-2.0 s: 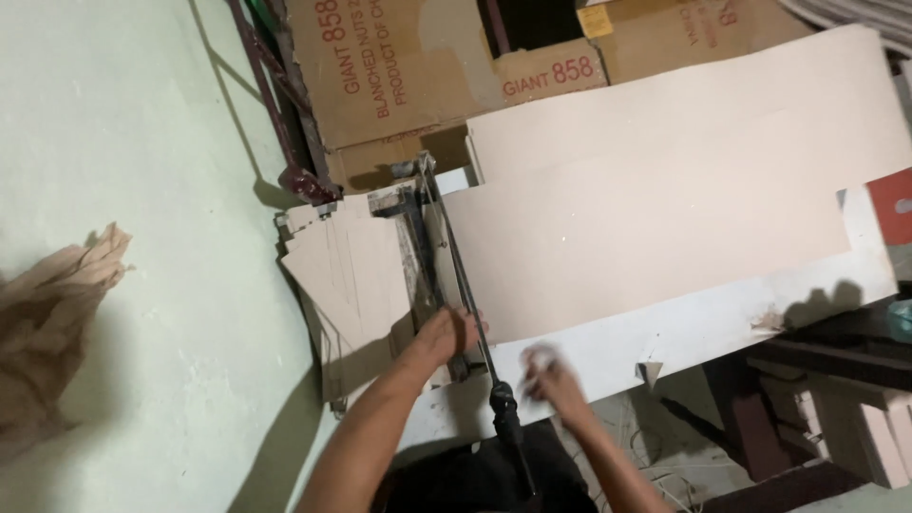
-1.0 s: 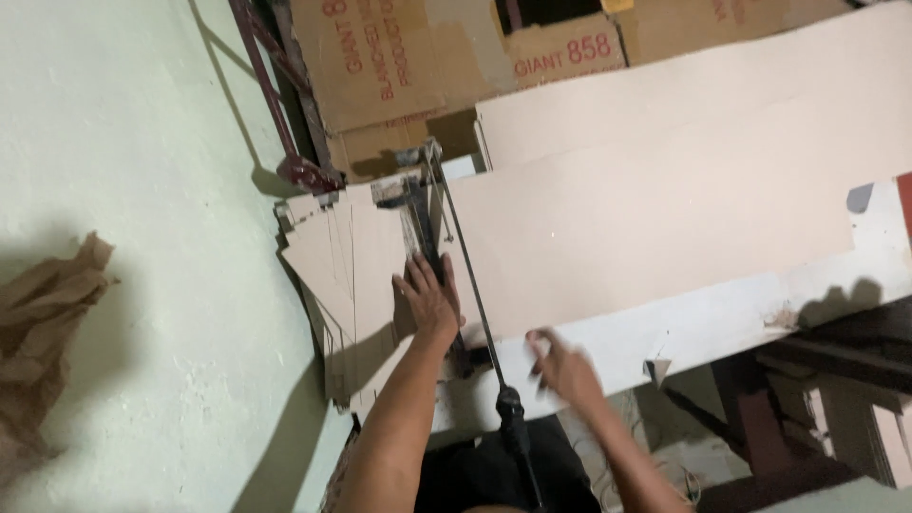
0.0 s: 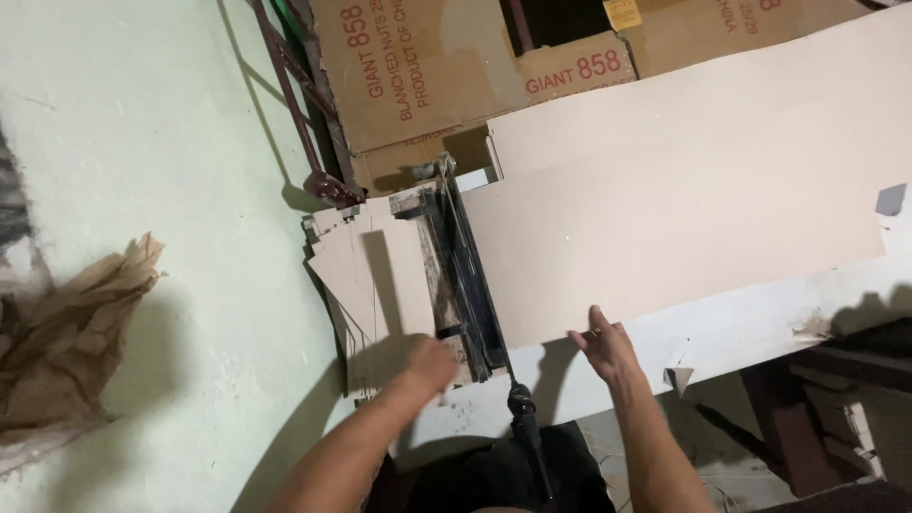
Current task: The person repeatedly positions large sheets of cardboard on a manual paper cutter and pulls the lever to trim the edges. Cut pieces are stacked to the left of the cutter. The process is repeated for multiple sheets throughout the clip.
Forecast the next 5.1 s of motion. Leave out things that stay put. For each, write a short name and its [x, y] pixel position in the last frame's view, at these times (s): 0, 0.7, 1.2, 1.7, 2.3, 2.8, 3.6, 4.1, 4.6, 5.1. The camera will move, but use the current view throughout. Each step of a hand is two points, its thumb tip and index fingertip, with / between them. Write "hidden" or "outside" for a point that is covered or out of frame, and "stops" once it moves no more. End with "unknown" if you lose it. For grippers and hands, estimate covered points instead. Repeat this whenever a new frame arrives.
large beige cardboard sheet: [670, 231] [637, 223] [645, 236] [660, 215] [626, 228] [640, 228] [640, 228] [627, 251] [624, 236] [624, 236]
paper cutter lever with black handle: [500, 342] [500, 342] [493, 316] [504, 334] [504, 334] [497, 297] [505, 338] [505, 338] [505, 338] [497, 313]
beige cardboard strip: hidden hidden hidden [423, 274] [397, 282] [397, 282] [397, 282] hidden hidden hidden
beige cardboard strip: hidden hidden hidden hidden hidden [471, 262] [466, 273] [407, 277] stops
left hand: [447, 379]/[440, 377] [478, 325]/[460, 265] [482, 327]/[463, 265] [460, 364]/[456, 374] [481, 327]/[465, 267] [485, 330]/[465, 265] [474, 311]/[470, 318] [450, 343]/[456, 312] [487, 336]/[466, 275] [483, 330]/[468, 269]
right hand: [596, 307]/[597, 319] [553, 327]/[549, 348] [508, 410]/[523, 371] [595, 306]/[597, 316] [557, 327]/[554, 347] [509, 407]/[524, 372] [552, 349]/[553, 361] [572, 345]/[573, 356] [531, 351]/[539, 346] [512, 417]/[520, 371]

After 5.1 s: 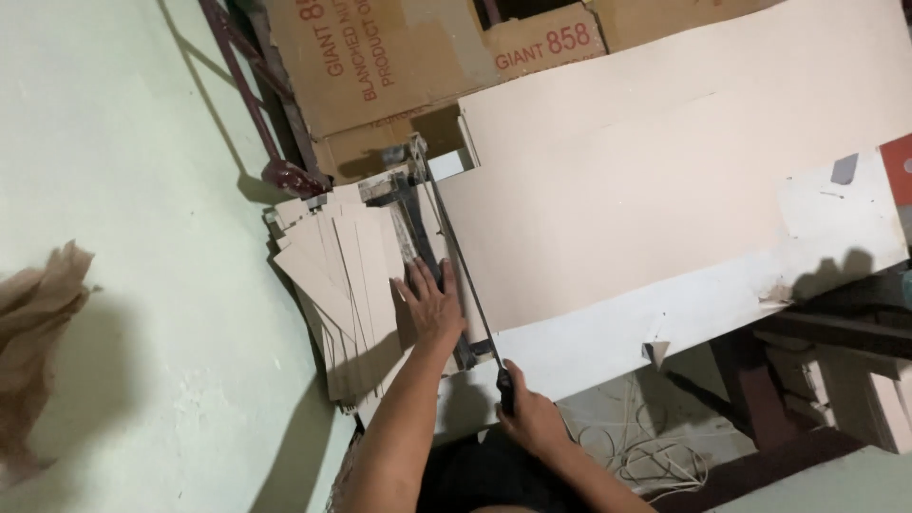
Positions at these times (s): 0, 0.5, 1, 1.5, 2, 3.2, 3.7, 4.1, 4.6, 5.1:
large beige cardboard sheet: [610, 214] [621, 216] [621, 267] [600, 216] [598, 216] [609, 216] [584, 223] [586, 220] [586, 220] [594, 215]
paper cutter lever with black handle: [479, 302] [490, 328] [490, 328] [490, 328] [490, 328] [490, 328] [490, 328] [490, 328] [474, 288] [491, 326]
beige cardboard strip: hidden [456, 260] [442, 289] [361, 290] [366, 277] [366, 277] hidden hidden hidden hidden
beige cardboard strip: hidden hidden hidden hidden hidden [427, 272] [361, 272] [361, 272] [361, 272] hidden
left hand: [465, 321]/[446, 259] [469, 325]/[472, 329] [475, 371]/[469, 369] [397, 378]/[397, 374] [466, 319]/[444, 259] [451, 350]/[450, 358] [467, 311]/[447, 276] [466, 316]/[439, 266] [467, 314]/[448, 261] [439, 369]/[439, 373]
right hand: [500, 408]/[506, 360] [571, 293]/[587, 307] [563, 342]/[561, 356] [540, 311]/[538, 320] [531, 319]/[532, 332] [574, 286]/[591, 302] [557, 312]/[557, 312] [521, 343]/[523, 335] [505, 410]/[512, 357] [583, 283]/[579, 294]

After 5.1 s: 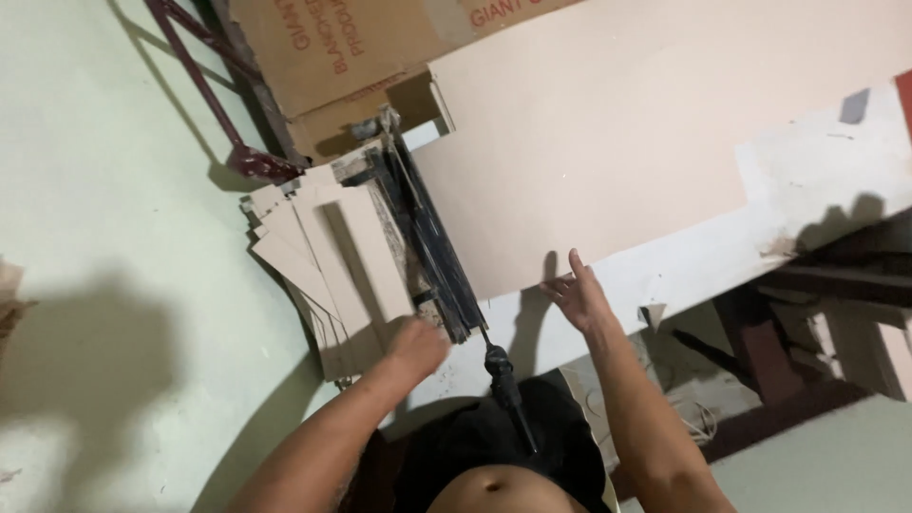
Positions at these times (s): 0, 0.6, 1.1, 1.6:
large beige cardboard sheet: [577, 181] [552, 196] [559, 194] [559, 194]
paper cutter lever with black handle: [475, 302] [475, 302] [457, 266] [477, 298]
left hand: [428, 349]/[428, 353] [459, 293]/[422, 239] [455, 292]/[423, 229] [469, 334]/[476, 320]
right hand: [569, 253]/[568, 264] [539, 280]/[537, 285] [495, 368]/[499, 327] [529, 328]/[523, 317]

